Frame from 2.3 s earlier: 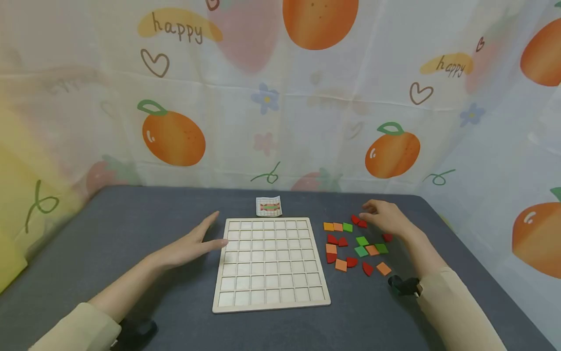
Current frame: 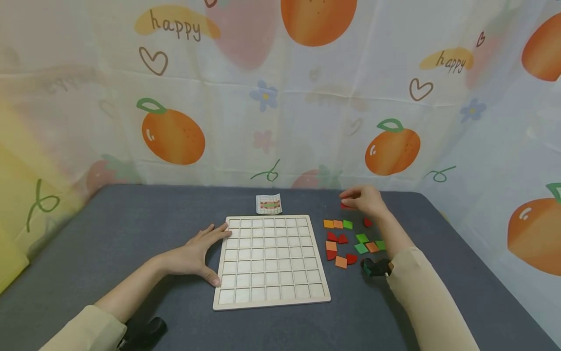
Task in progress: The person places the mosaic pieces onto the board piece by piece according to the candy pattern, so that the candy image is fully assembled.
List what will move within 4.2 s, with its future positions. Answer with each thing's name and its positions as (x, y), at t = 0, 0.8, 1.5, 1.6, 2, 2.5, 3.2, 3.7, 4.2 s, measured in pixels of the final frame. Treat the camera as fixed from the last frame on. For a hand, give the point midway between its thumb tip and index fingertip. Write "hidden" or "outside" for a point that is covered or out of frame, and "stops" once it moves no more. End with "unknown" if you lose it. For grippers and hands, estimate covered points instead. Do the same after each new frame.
red quarter-circle tile: (345, 206) (305, 233) (307, 241) stops
right hand: (335, 199) (300, 227) (301, 236) (301, 236) (301, 237) (301, 237) (317, 217) (327, 216) (328, 221)

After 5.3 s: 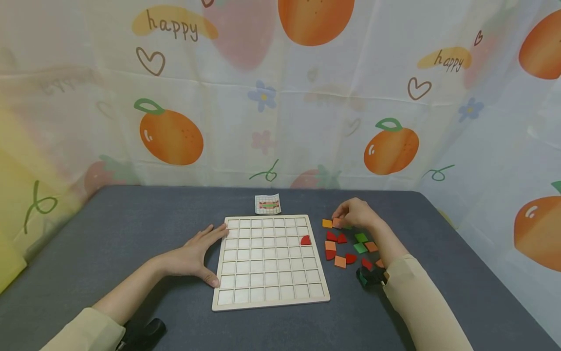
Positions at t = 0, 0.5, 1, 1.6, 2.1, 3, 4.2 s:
orange square tile: (337, 222) (329, 220) (309, 248) stops
right hand: (329, 222) (321, 218) (302, 242) (301, 247) (302, 247) (303, 247) (314, 229)

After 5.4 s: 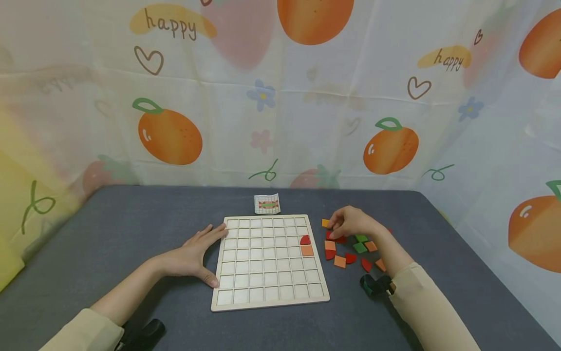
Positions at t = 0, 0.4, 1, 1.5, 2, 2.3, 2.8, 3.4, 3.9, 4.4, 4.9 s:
red quarter-circle tile: (330, 236) (330, 234) (328, 232) (323, 233) (313, 240) (310, 244) (309, 256) (309, 260) stops
right hand: (323, 232) (322, 233) (321, 234) (320, 232) (305, 238) (305, 243) (303, 253) (301, 254) (303, 257) (302, 254) (306, 233)

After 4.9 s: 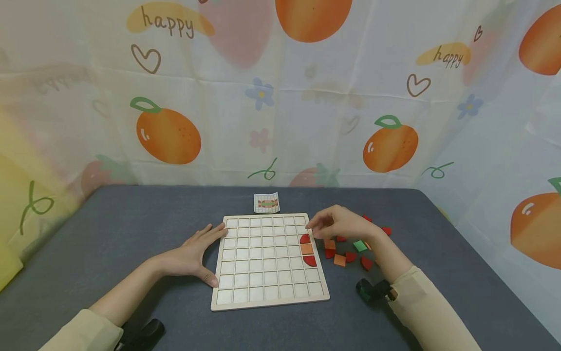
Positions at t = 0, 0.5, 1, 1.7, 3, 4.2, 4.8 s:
red quarter-circle tile: (341, 239) (341, 239) (341, 239) (340, 237) (336, 228) (304, 250) (296, 260)
right hand: (306, 232) (315, 224) (329, 233) (334, 237) (327, 227) (299, 244) (292, 255)

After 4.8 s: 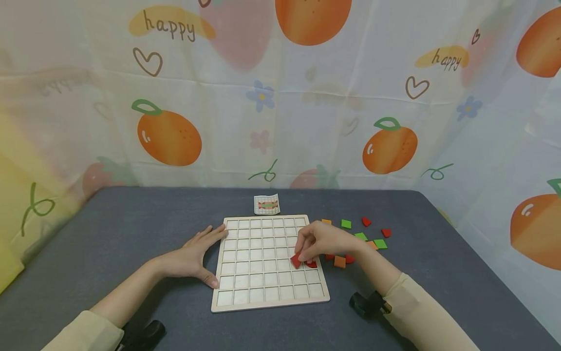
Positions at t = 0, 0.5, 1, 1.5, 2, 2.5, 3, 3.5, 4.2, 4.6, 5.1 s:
right hand: (293, 256) (292, 259) (293, 260) (292, 260) (293, 244) (310, 224) (335, 210) (352, 209) (355, 220) stops

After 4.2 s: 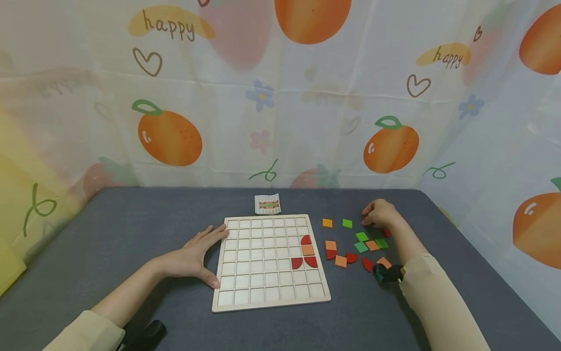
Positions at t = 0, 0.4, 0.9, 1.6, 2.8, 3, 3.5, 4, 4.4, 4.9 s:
red quarter-circle tile: (366, 219) (365, 219) (364, 217) (346, 212) (296, 228) (294, 230) (294, 232) (294, 233) (292, 238) (293, 241)
right hand: (356, 219) (356, 220) (355, 216) (337, 210) (289, 224) (287, 226) (287, 229) (286, 231) (285, 235) (285, 236)

